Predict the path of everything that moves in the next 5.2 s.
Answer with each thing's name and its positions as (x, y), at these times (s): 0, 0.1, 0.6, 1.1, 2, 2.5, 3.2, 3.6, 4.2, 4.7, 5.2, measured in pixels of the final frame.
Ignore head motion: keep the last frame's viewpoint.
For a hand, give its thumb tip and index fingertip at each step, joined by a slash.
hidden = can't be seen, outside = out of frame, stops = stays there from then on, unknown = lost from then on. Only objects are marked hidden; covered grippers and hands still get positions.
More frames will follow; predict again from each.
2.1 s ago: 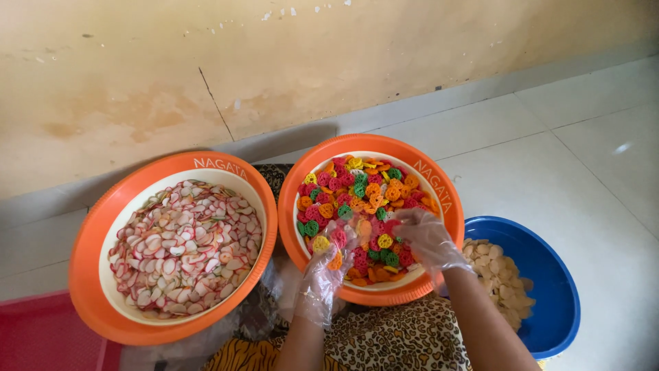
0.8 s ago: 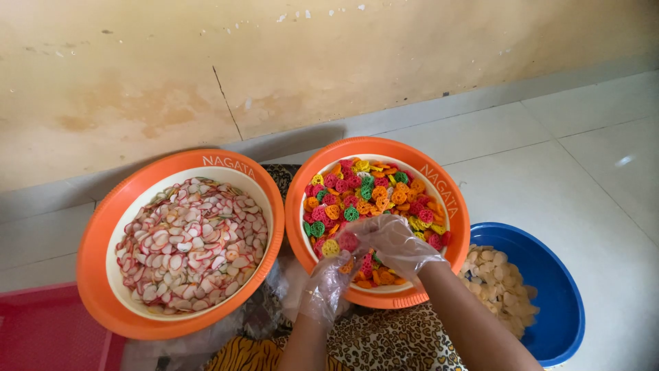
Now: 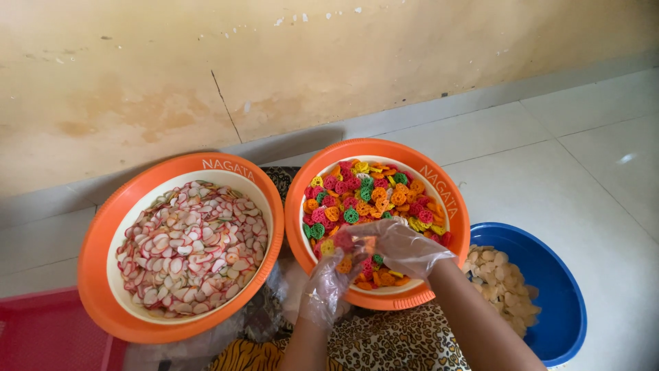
orange flower cracker: hidden hidden hidden hidden (371, 229) (365, 228) (361, 245) (359, 254) (354, 256) stops
right hand: (359, 237)/(341, 237) (381, 245)/(351, 231) (388, 254)/(382, 246) (388, 271)/(382, 273) (378, 231)/(380, 225) (375, 229)/(375, 225) (376, 254)/(374, 253) (376, 243)/(368, 249) (395, 227)/(391, 231) (404, 269)/(402, 272) (396, 253)/(399, 255)

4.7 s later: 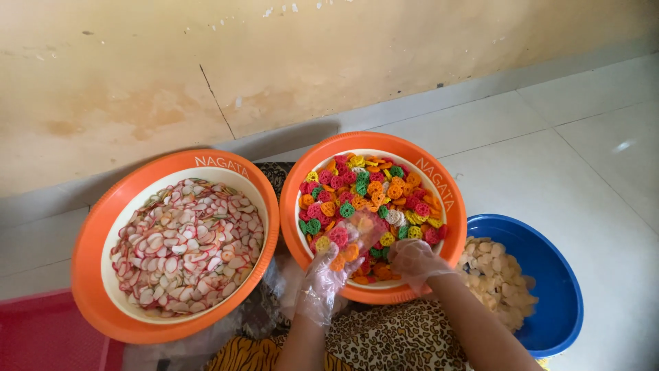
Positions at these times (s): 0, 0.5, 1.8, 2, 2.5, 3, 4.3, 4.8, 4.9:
yellow flower cracker: hidden hidden hidden hidden hidden (407, 220) (344, 240) (347, 236) (347, 234)
right hand: (400, 263)/(398, 267) (392, 247)/(395, 249) (360, 227)/(358, 232) (397, 205)/(395, 211) (418, 219)/(426, 226) (409, 226)/(409, 216) (354, 230)/(354, 228) (408, 224)/(410, 224) (417, 236)/(429, 238)

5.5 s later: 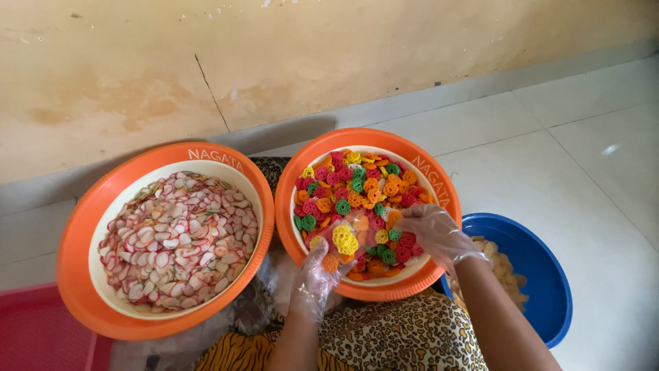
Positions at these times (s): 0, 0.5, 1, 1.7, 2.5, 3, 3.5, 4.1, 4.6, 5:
clear plastic bag of colorful crackers: (341, 241) (342, 243) (343, 246) (347, 250) (348, 265) (354, 294) (331, 336) outside outside outside
orange flower cracker: (394, 217) (367, 228) (361, 241) hidden hidden hidden hidden hidden hidden hidden
left hand: (326, 243)/(335, 234) (328, 242)/(339, 228) (326, 242)/(338, 232) (332, 250)/(343, 227) (340, 271)/(346, 239) (346, 273)/(345, 259) (317, 311)/(313, 306) outside outside outside
right hand: (397, 225)/(397, 222) (367, 233)/(370, 228) (361, 236)/(363, 243) (367, 229)/(359, 241) (359, 247)/(347, 241) (349, 280)/(337, 277) (332, 304)/(326, 309) outside outside outside

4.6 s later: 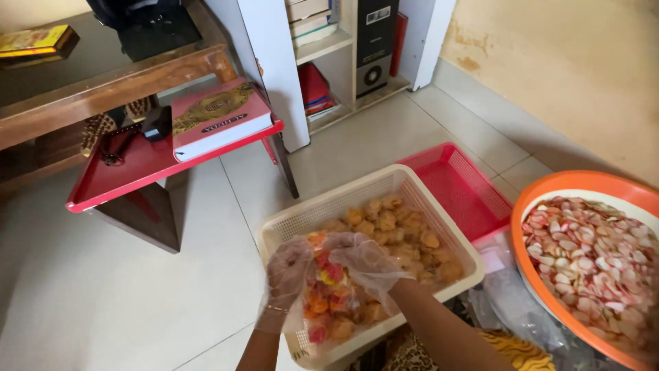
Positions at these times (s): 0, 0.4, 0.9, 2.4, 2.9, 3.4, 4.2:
clear plastic bag of colorful crackers: (327, 276) (305, 267) (308, 266) hidden hidden hidden hidden
left hand: (310, 248)/(308, 250) (292, 245)/(293, 241) (288, 255)/(276, 259) outside outside outside outside
right hand: (331, 257)/(323, 244) (311, 259)/(299, 244) (313, 272)/(305, 263) outside outside outside outside

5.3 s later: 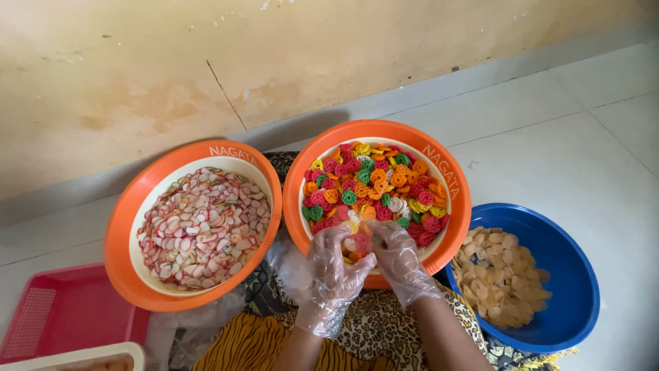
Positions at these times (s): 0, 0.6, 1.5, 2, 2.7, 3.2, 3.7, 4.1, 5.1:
small clear plastic bag: (359, 242) (355, 241) (361, 243) (355, 242) (351, 225) (353, 222) (353, 222) (353, 226) (351, 233)
green flower cracker: hidden hidden hidden hidden hidden hidden (397, 208) (384, 213) (372, 213)
left hand: (370, 254)/(344, 226) (353, 242)/(349, 249) (360, 242)/(359, 247) (365, 239)/(363, 242) (330, 235)/(332, 225) (326, 231)/(334, 221) (325, 230)/(335, 225) (324, 231)/(336, 226) (330, 236)/(344, 228)
right hand: (371, 236)/(365, 224) (371, 241)/(367, 232) (373, 241)/(374, 237) (356, 245)/(358, 238) (387, 216)/(382, 206) (393, 219)/(393, 209) (403, 215)/(403, 216) (387, 217)/(395, 211) (377, 214)/(382, 212)

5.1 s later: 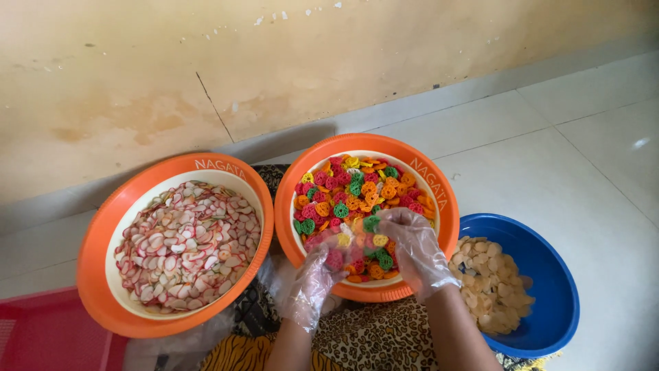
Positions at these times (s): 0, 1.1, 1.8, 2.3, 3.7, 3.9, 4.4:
green flower cracker: (371, 224) (350, 235) (346, 254) stops
yellow flower cracker: hidden hidden hidden hidden hidden (388, 218) (360, 230)
left hand: (326, 249)/(338, 239) (321, 252)/(338, 239) (331, 259)/(335, 240) (341, 266)/(339, 249) (315, 244)/(330, 240) stops
right hand: (377, 225)/(381, 223) (358, 234)/(358, 234) (360, 260)/(350, 255) (404, 228)/(396, 213) (383, 247)/(365, 242) (395, 223)/(392, 229) (369, 232)/(364, 238)

